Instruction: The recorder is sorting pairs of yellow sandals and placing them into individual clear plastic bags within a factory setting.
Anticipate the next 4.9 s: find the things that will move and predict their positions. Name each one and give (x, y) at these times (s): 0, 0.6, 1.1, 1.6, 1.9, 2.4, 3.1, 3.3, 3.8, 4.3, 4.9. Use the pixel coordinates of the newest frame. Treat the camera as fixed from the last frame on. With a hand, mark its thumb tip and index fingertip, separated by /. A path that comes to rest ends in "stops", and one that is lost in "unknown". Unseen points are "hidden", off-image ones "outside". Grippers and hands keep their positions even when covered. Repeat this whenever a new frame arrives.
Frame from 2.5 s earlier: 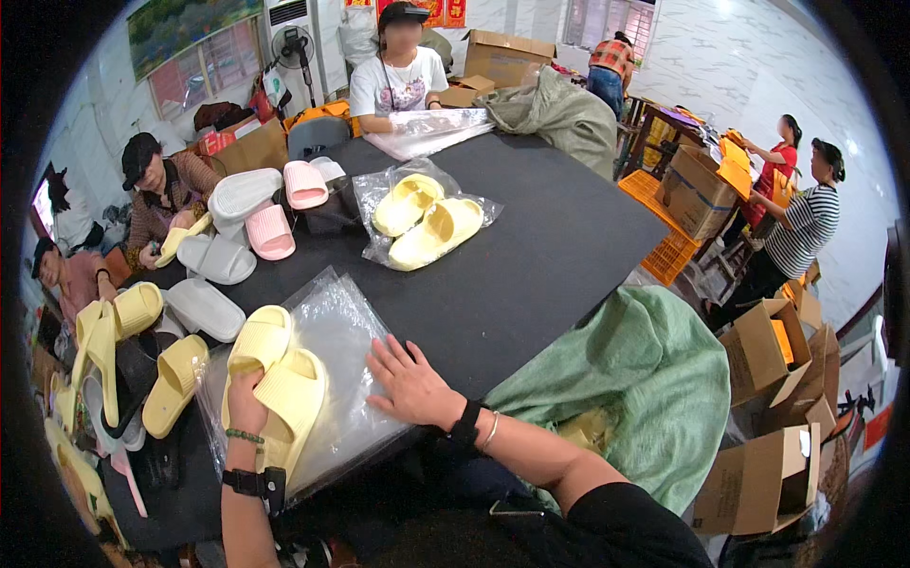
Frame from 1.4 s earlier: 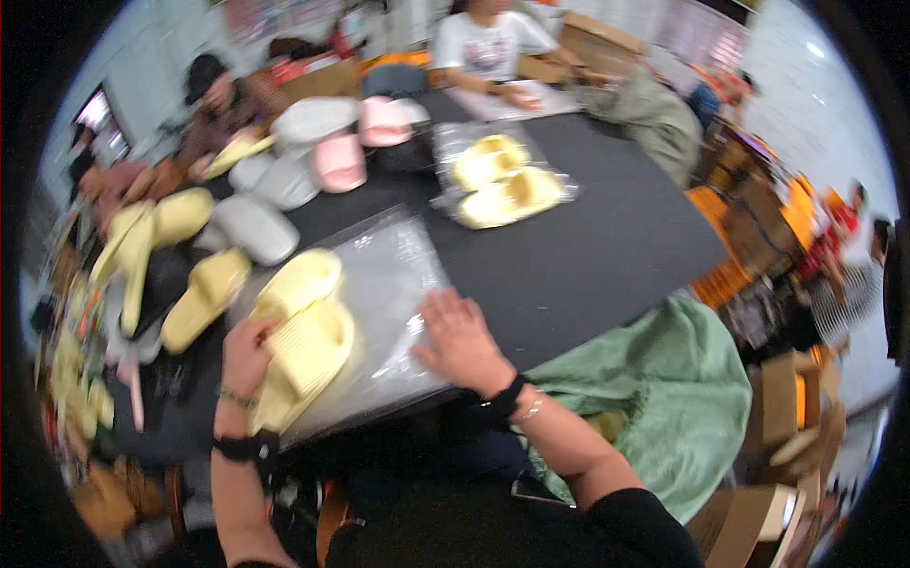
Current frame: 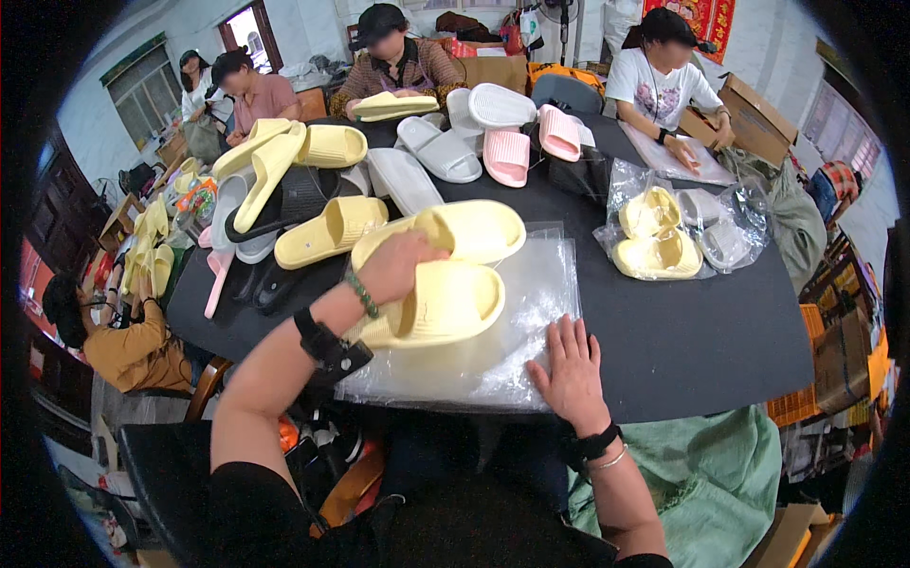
pair of yellow sandals: (438, 273) (409, 126) (397, 131) stops
left hand: (437, 267)/(442, 259) (435, 190)/(432, 172) (459, 335)/(455, 285) (441, 382)/(442, 334) (443, 378)/(443, 331) (448, 409)/(466, 368) (448, 411)/(466, 367) (446, 394)/(466, 362) (442, 377)/(466, 354) (427, 366)/(451, 350) (410, 370)/(439, 349)
right hand: (534, 362)/(557, 324) (535, 365)/(559, 327) (534, 362)/(558, 324) (532, 357)/(557, 322) (510, 370)/(535, 324) (507, 376)/(529, 334) (486, 404)/(501, 349) (482, 401)/(503, 345) (479, 396)/(495, 344) (488, 379)/(505, 331) (494, 382)/(510, 338)

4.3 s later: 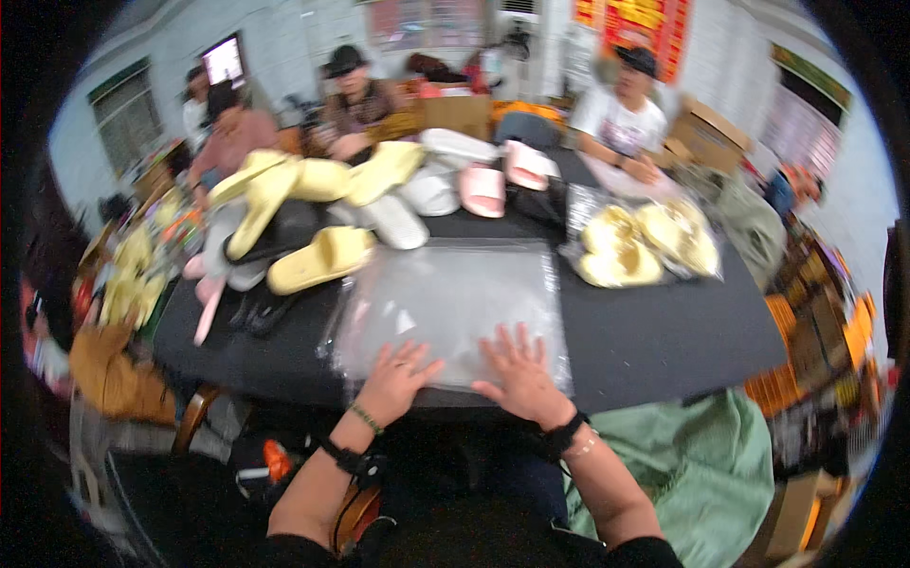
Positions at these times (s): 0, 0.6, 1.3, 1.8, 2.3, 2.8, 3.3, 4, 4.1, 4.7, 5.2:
green woven sack: (682, 469) (682, 469) (682, 469) (682, 469) (664, 498) (668, 490) (683, 489) (655, 485) (654, 481) (662, 489) (667, 493)
left hand: (418, 380)/(439, 363) (402, 385)/(429, 362) (482, 358)/(477, 327) (460, 361)/(459, 330) (441, 350)/(445, 321) (439, 347)/(442, 318) (435, 357)/(438, 326) unknown
right hand: (476, 385)/(487, 341) (482, 389)/(492, 348) (498, 387)/(511, 344) (653, 410)/(656, 405) (637, 495)/(639, 493) (632, 486)/(635, 496) (658, 430)/(653, 420) (617, 473)/(619, 484) (621, 460)/(621, 473) (673, 499)/(673, 510) (678, 508)/(684, 502)

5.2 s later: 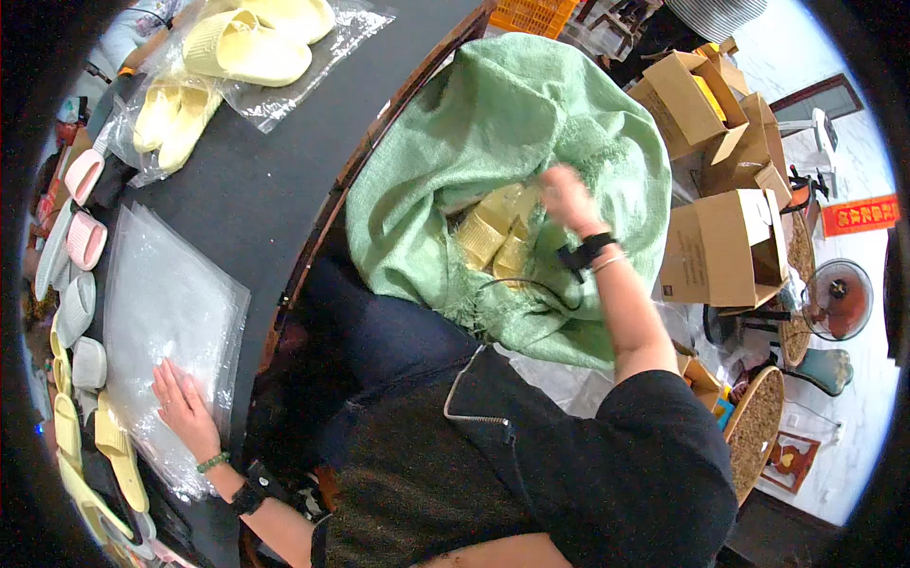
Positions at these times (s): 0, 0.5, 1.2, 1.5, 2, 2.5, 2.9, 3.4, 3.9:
green woven sack: (512, 192) (513, 205) (496, 195) (499, 192) (479, 206) (445, 205) stops
bagged light grey sandals: hidden (578, 273) (578, 273) (578, 273) (535, 272) (542, 279) (557, 272) (544, 289) (528, 296)
left hand: (183, 382)/(163, 363) (183, 381)/(161, 361) (187, 392)/(164, 374) (188, 391)/(162, 374) (198, 394)/(170, 377) (201, 381)/(172, 365) stops
right hand: (545, 190)/(545, 178) (640, 258)/(643, 261) (589, 238)/(596, 241) (620, 277)/(626, 274) (584, 256)/(605, 270) (586, 243)/(604, 262) (598, 247)/(604, 266) (593, 256)/(608, 271) (580, 256)/(594, 257)

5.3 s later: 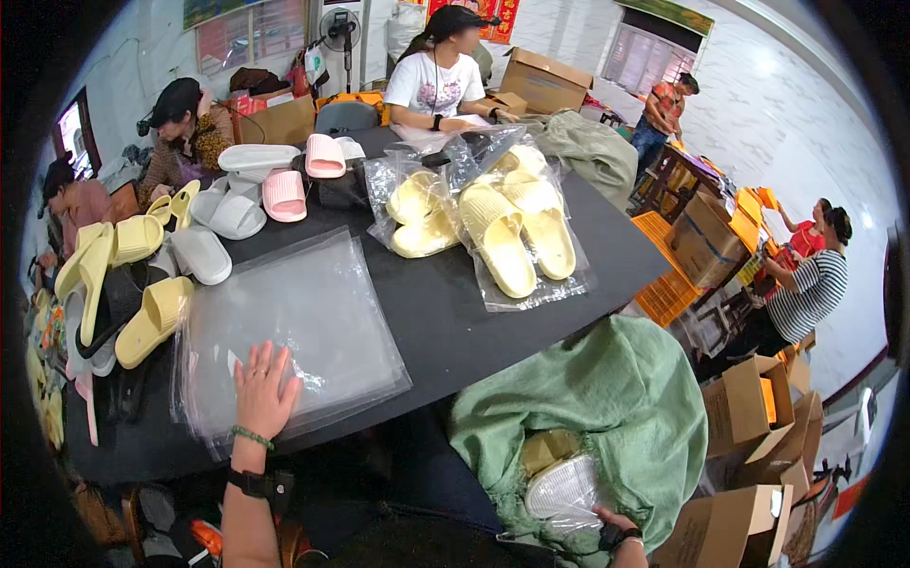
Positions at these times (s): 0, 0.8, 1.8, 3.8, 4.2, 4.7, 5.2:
bagged light grey sandals: (564, 491) (596, 493) (765, 341) (394, 232) (399, 223) (380, 234) hidden
bagged yellow sandals: (550, 452) (550, 452) (654, 362) (500, 280) (492, 293) (414, 151) (409, 257)
right hand: (625, 524)/(610, 532) (624, 510)/(625, 515) (790, 389)/(774, 377) (575, 257)/(537, 256) (550, 290)/(541, 286) (488, 126)/(474, 127) (523, 232)/(531, 238)

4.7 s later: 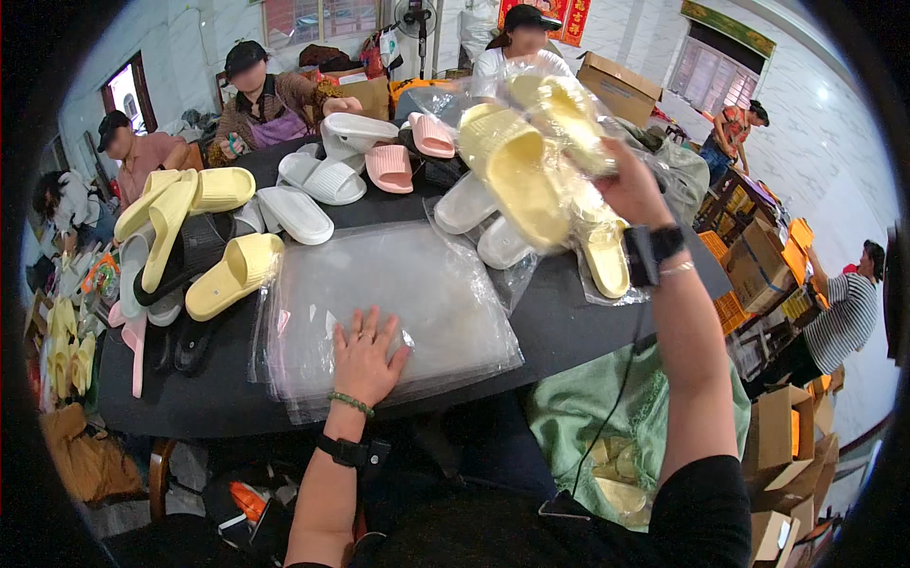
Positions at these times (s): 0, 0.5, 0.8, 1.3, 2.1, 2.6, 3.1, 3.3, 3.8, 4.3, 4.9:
bagged yellow sandals: (537, 149) (500, 250) stops
bagged yellow sandals: hidden hidden hidden (616, 501) (616, 501) (606, 498) (625, 484) (617, 486) (609, 482) (600, 484) (619, 471)
left hand: (404, 349)/(391, 319) (404, 351)/(393, 320) (396, 346)/(387, 313) (381, 337)/(377, 307) (373, 334)/(370, 304) (368, 334)/(368, 306) (366, 335)/(365, 306) (368, 344)/(367, 313) (380, 347)/(376, 315) (373, 350)/(367, 316) (396, 351)/(386, 319)
right hand: (604, 142)/(584, 138) (615, 239)/(615, 244) (619, 404)/(623, 409) (622, 552)/(625, 552) (692, 488)/(697, 494) (615, 519)/(642, 510) (643, 489)/(670, 467) (639, 487)/(676, 472) (624, 489)/(658, 481) (630, 481)/(641, 479) (630, 477)/(632, 464)

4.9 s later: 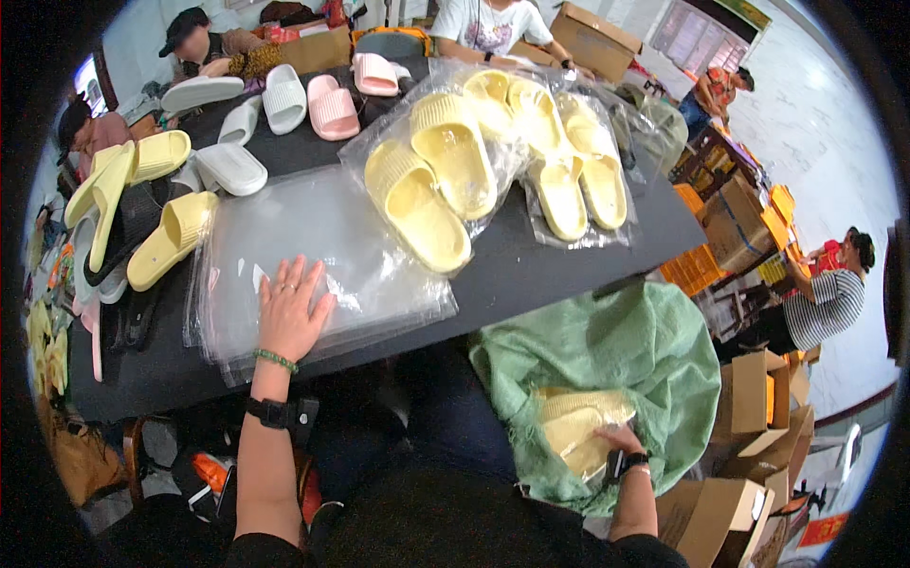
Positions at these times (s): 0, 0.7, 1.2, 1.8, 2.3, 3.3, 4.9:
bagged yellow sandals: (583, 426) (655, 398) (730, 54) (444, 84) stops
bagged yellow sandals: hidden (565, 417) (565, 417) (565, 417) (565, 417) (555, 420) (602, 428)
left hand: (327, 298)/(317, 265) (318, 287)/(312, 255) (325, 295)/(312, 261) (332, 295)/(321, 262) (332, 299)/(321, 265) (309, 282)/(304, 251) (315, 286)/(310, 254)
right hand: (596, 433)/(598, 419) (682, 409)/(691, 397) (735, 54)/(752, 48) (506, 137)/(489, 111) (585, 290)/(583, 289) (561, 428)/(551, 440) (621, 438)/(616, 437)

